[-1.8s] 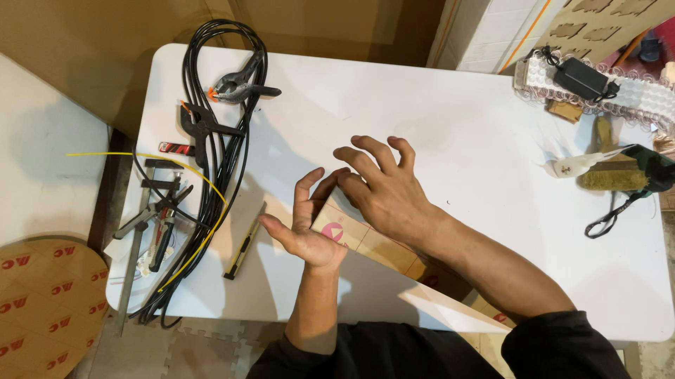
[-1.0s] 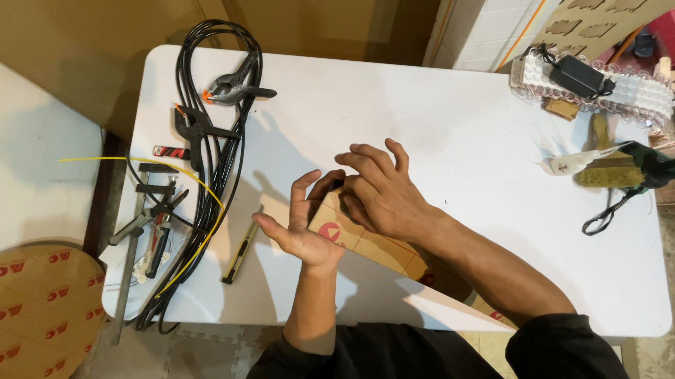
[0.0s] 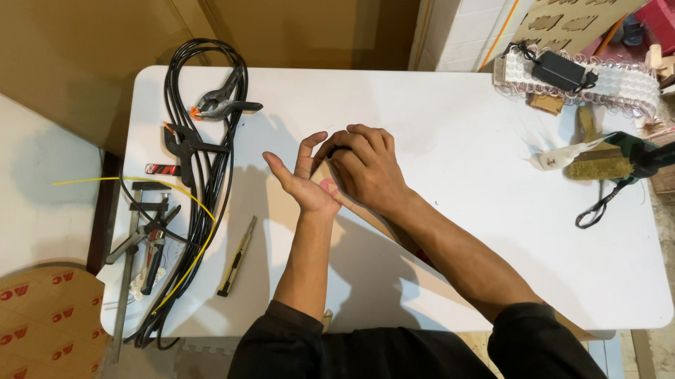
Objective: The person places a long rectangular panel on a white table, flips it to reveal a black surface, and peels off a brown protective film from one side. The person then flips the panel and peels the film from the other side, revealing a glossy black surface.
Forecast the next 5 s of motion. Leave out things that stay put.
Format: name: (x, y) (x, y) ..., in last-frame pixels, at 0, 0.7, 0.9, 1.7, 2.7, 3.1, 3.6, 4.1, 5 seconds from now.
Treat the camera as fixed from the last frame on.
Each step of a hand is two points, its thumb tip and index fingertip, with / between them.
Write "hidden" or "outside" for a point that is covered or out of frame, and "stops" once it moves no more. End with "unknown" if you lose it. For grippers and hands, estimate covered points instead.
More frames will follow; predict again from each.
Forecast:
long black plastic panel: (406, 242) (407, 243) (406, 245) (413, 216) (447, 242) (447, 243) (448, 245) stops
brown protective film: (385, 226) (402, 239) (401, 241) (435, 229) (457, 253) (458, 253) (458, 253) (459, 254) (465, 256)
left hand: (262, 161)/(323, 139) (261, 159)/(325, 137) (261, 160)/(324, 139) (256, 155)/(317, 136) (269, 159)/(339, 134) (270, 163)/(340, 133) (268, 172)/(335, 135) (269, 178)/(334, 140) (261, 177)/(323, 141)
right hand: (332, 156)/(335, 158) (336, 172)/(335, 161) (337, 172)/(338, 174) (356, 239)/(370, 233) (331, 172)/(330, 168) (336, 177)/(335, 175) (338, 172)/(337, 172) (330, 178)/(329, 177) (338, 194)/(340, 196)

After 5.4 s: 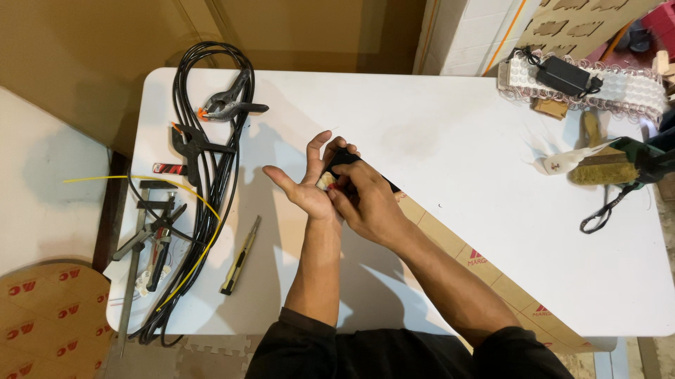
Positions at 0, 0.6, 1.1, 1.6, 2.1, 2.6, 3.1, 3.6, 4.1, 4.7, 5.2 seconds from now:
long black plastic panel: (454, 246) (454, 245) (455, 243) (463, 243) (459, 244) (450, 234) (442, 223) (408, 238) (359, 171) (350, 176) (336, 169)
brown protective film: (466, 257) (465, 256) (469, 255) (479, 257) (473, 257) (471, 250) (464, 238) (405, 236) (359, 175) (372, 197) (371, 225)
left hand: (266, 175)/(328, 136) (266, 169)/(329, 130) (275, 168)/(336, 128) (277, 167)/(331, 126) (274, 166)/(332, 125) (258, 142)/(315, 113) (262, 143)/(322, 115) (292, 153)/(367, 127) (270, 129)/(348, 112) (239, 119)/(310, 99) (235, 126)/(310, 104)
right hand: (331, 190)/(334, 176) (338, 185)/(339, 188) (332, 177)/(330, 171) (333, 177)/(335, 174) (336, 181)/(336, 181) (346, 221)/(353, 189) (339, 193)/(355, 194) (334, 191)/(357, 195) (345, 194)/(374, 204) (372, 252)/(358, 184) (329, 197)/(342, 191)

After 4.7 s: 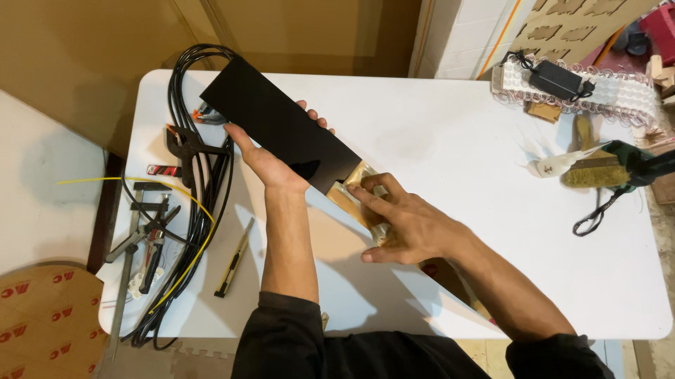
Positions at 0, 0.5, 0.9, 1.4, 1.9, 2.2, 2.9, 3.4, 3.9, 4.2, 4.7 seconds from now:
long black plastic panel: (343, 179) (329, 172) (311, 152) (330, 167) (317, 155) (322, 159) (316, 155) (324, 153) stops
brown protective film: (364, 200) (364, 228) (349, 216) (380, 237) (380, 237) (365, 227) (354, 224) (372, 236) (382, 255) (370, 245) (367, 241)
left hand: (231, 123)/(302, 103) (227, 130)/(303, 108) (294, 173)/(346, 158) (272, 149)/(336, 135) (253, 130)/(324, 116) (263, 129)/(331, 117) (276, 142)/(328, 163) (262, 115)/(330, 111) (262, 110)/(331, 105) (261, 116)/(325, 112) (291, 158)/(346, 147)
right hand: (364, 255)/(351, 187) (321, 200)/(335, 194) (308, 188)/(332, 185) (342, 202)/(369, 207) (336, 212)/(333, 174) (331, 187)/(339, 181) (320, 185)/(342, 190) (351, 201)/(373, 211) (335, 201)/(343, 170) (328, 192)/(333, 189) (329, 186)/(343, 189)

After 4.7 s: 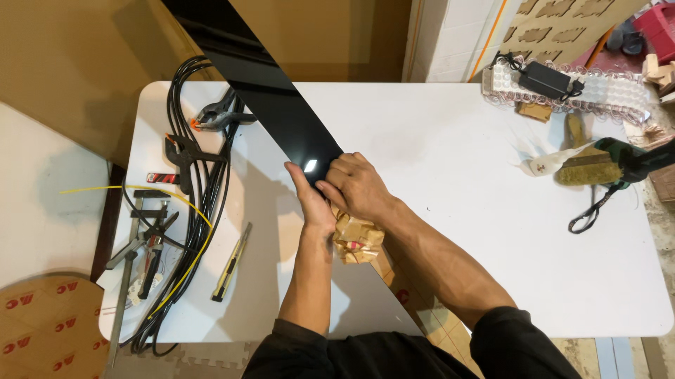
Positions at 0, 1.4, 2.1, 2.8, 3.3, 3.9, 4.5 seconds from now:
long black plastic panel: (311, 153) (311, 160) (305, 167) (297, 163) (299, 159) (304, 169) (289, 169)
brown protective film: (359, 239) (369, 258) (394, 274) (404, 280) (383, 265) (412, 292) (384, 285)
left hand: (281, 159)/(335, 148) (272, 155)/(327, 140) (269, 164)/(336, 151) (249, 153)/(317, 138) (292, 199)/(329, 190) (271, 165)/(322, 150) (247, 164)/(301, 145)
right hand: (319, 185)/(334, 188) (316, 197)/(332, 197) (331, 222)/(351, 222) (321, 217)/(315, 200) (312, 193)/(321, 191) (343, 232)/(365, 235) (309, 223)/(320, 214)

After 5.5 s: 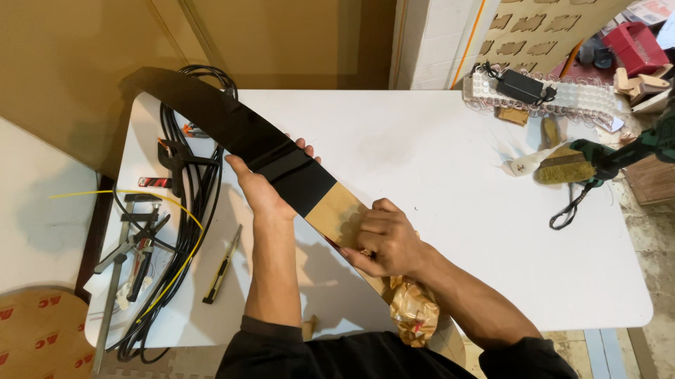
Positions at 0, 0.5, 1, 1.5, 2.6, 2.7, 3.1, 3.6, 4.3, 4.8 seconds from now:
long black plastic panel: (290, 174) (277, 172) (279, 172) (285, 179) (283, 181) (282, 184) (266, 183) (296, 179) (295, 180) (290, 172)
brown protective film: (409, 300) (409, 242) (400, 223) (411, 237) (401, 231) (395, 232) (375, 215) (372, 224) (400, 223) (390, 211)
left hand: (233, 153)/(289, 136) (217, 163)/(282, 140) (276, 202)/(308, 229) (238, 180)/(315, 158) (221, 169)/(285, 148) (222, 167)/(281, 150) (241, 193)/(292, 170) (241, 148)/(297, 141) (227, 147)/(277, 139) (268, 182)/(326, 169)
right hand: (342, 250)/(367, 254) (307, 242)/(302, 208) (299, 216)/(311, 211) (330, 250)/(353, 250) (313, 246)/(323, 236) (308, 239)/(324, 232) (282, 229)/(312, 226) (370, 236)/(396, 245) (328, 249)/(343, 234) (314, 222)/(340, 218)

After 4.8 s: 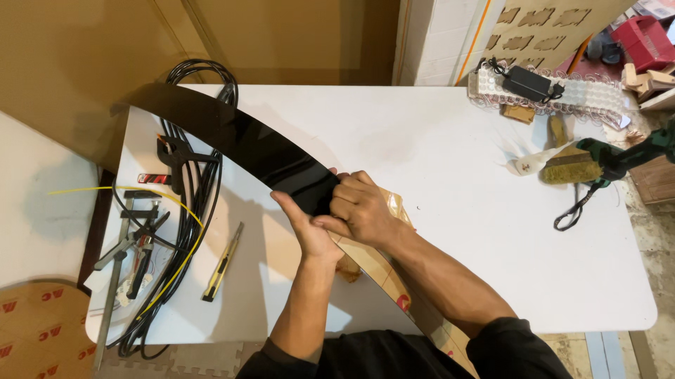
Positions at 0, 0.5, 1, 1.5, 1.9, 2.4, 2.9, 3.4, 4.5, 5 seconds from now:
long black plastic panel: (290, 171) (299, 185) (293, 183) (293, 175) (299, 185) (314, 194) (307, 194) (313, 197) (312, 204) (305, 181)
brown protective film: (392, 211) (374, 233) (416, 218) (400, 205) (410, 212) (367, 215) (396, 179) (397, 181) (441, 196) (422, 184)
left hand: (268, 181)/(327, 168) (218, 158)/(286, 137) (216, 162)/(282, 140) (267, 188)/(322, 176) (245, 174)/(304, 149) (201, 163)/(256, 137) (202, 188)/(256, 143) (253, 196)/(296, 155) (202, 202)/(248, 158) (262, 183)/(307, 151)
right hand: (314, 221)/(341, 217) (384, 252)/(416, 257) (328, 238)/(335, 214) (317, 208)/(340, 207) (343, 220)/(366, 228) (376, 247)/(370, 200) (310, 224)/(334, 217) (316, 228)/(346, 222) (329, 247)/(330, 225) (311, 204)/(338, 198)

